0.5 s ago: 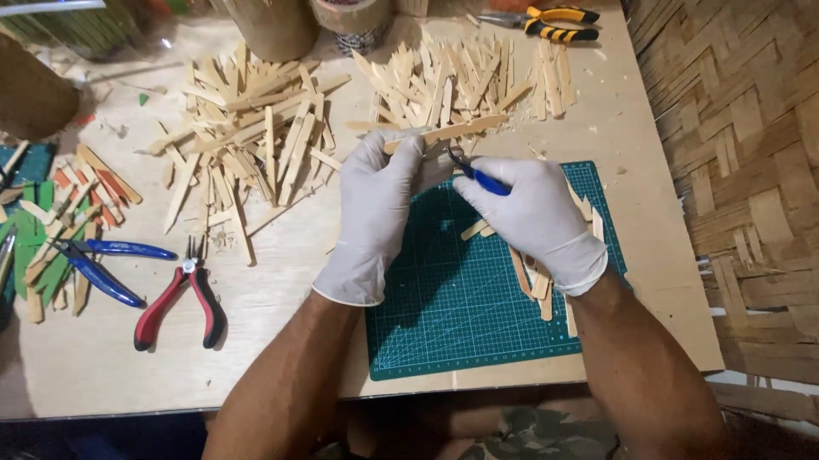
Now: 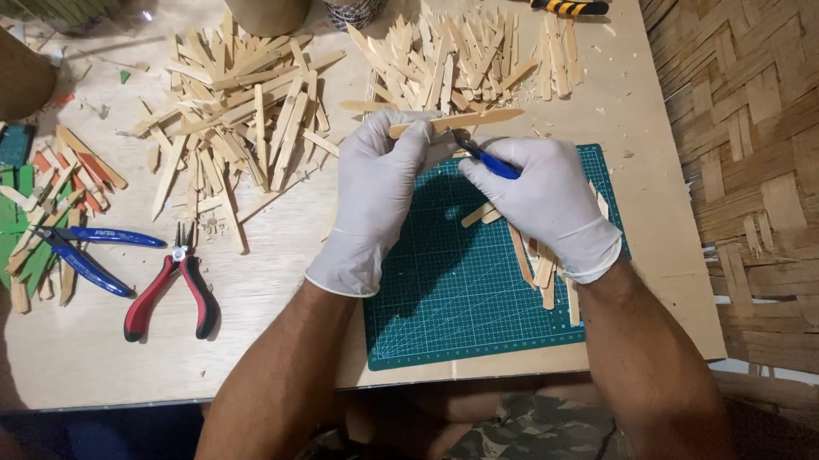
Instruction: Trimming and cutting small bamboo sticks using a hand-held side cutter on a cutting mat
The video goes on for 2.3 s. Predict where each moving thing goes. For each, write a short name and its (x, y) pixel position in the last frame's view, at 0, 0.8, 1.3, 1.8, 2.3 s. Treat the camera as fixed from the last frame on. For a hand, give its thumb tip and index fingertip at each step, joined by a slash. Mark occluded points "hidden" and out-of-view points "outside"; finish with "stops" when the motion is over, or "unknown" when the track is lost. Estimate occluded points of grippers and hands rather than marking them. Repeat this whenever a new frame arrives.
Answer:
right hand: (463, 165)/(473, 183) (466, 155)/(471, 149) (464, 155)/(487, 172) (446, 183)/(486, 161) (458, 154)/(491, 157)

